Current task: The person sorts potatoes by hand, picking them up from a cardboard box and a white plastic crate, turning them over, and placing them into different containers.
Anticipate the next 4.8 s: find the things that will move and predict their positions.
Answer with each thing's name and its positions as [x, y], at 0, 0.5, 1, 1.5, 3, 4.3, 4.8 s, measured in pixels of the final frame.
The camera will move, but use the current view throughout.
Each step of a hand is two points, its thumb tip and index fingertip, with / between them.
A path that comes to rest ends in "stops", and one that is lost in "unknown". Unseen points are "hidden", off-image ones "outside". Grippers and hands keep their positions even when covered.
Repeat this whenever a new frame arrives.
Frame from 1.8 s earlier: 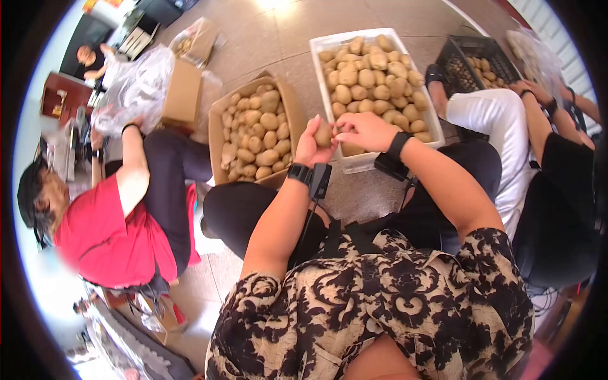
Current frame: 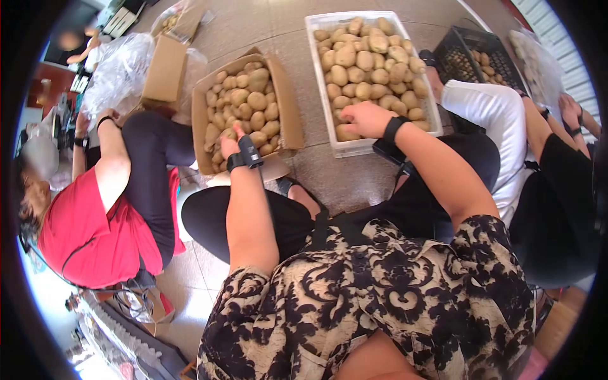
small yellowish potato: hidden hidden hidden [397, 119] [372, 91] [255, 112] hidden
left hand: [230, 125]/[228, 134] [250, 119]/[255, 115] [293, 98]/[300, 95] [312, 82]/[318, 83] [333, 90]/[343, 95] [255, 109]/[253, 110] [245, 117]/[243, 115]
right hand: [347, 129]/[346, 119] [355, 130]/[354, 120] [370, 120]/[369, 110] [397, 111]/[401, 101] [374, 97]/[369, 90] [359, 104]/[355, 98] [359, 106]/[356, 99]

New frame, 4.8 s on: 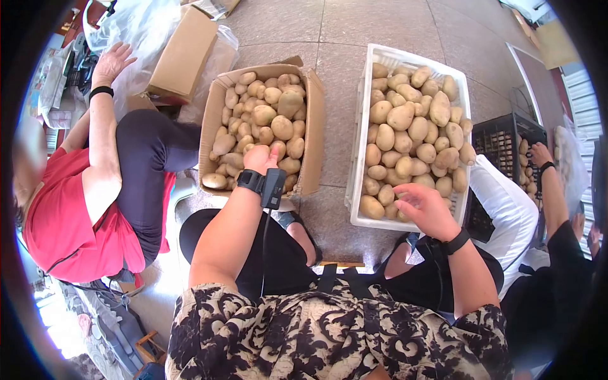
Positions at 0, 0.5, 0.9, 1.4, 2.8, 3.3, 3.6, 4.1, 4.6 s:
small brown potato: hidden hidden hidden [445, 164] [347, 202] [304, 164] hidden hidden hidden
left hand: [265, 146]/[263, 141] [258, 139]/[263, 139] [326, 154]/[334, 155] [331, 156]/[338, 157] [362, 183]/[365, 179] [306, 150]/[305, 151] [279, 146]/[276, 142] [264, 147]/[265, 145] [267, 144]/[268, 140]
right hand: [400, 205]/[399, 192] [405, 204]/[403, 190] [426, 188]/[433, 166] [436, 176]/[449, 149] [388, 201]/[383, 184] [390, 209]/[389, 195] [391, 213]/[390, 197] [394, 217]/[393, 202] [395, 219]/[395, 203]

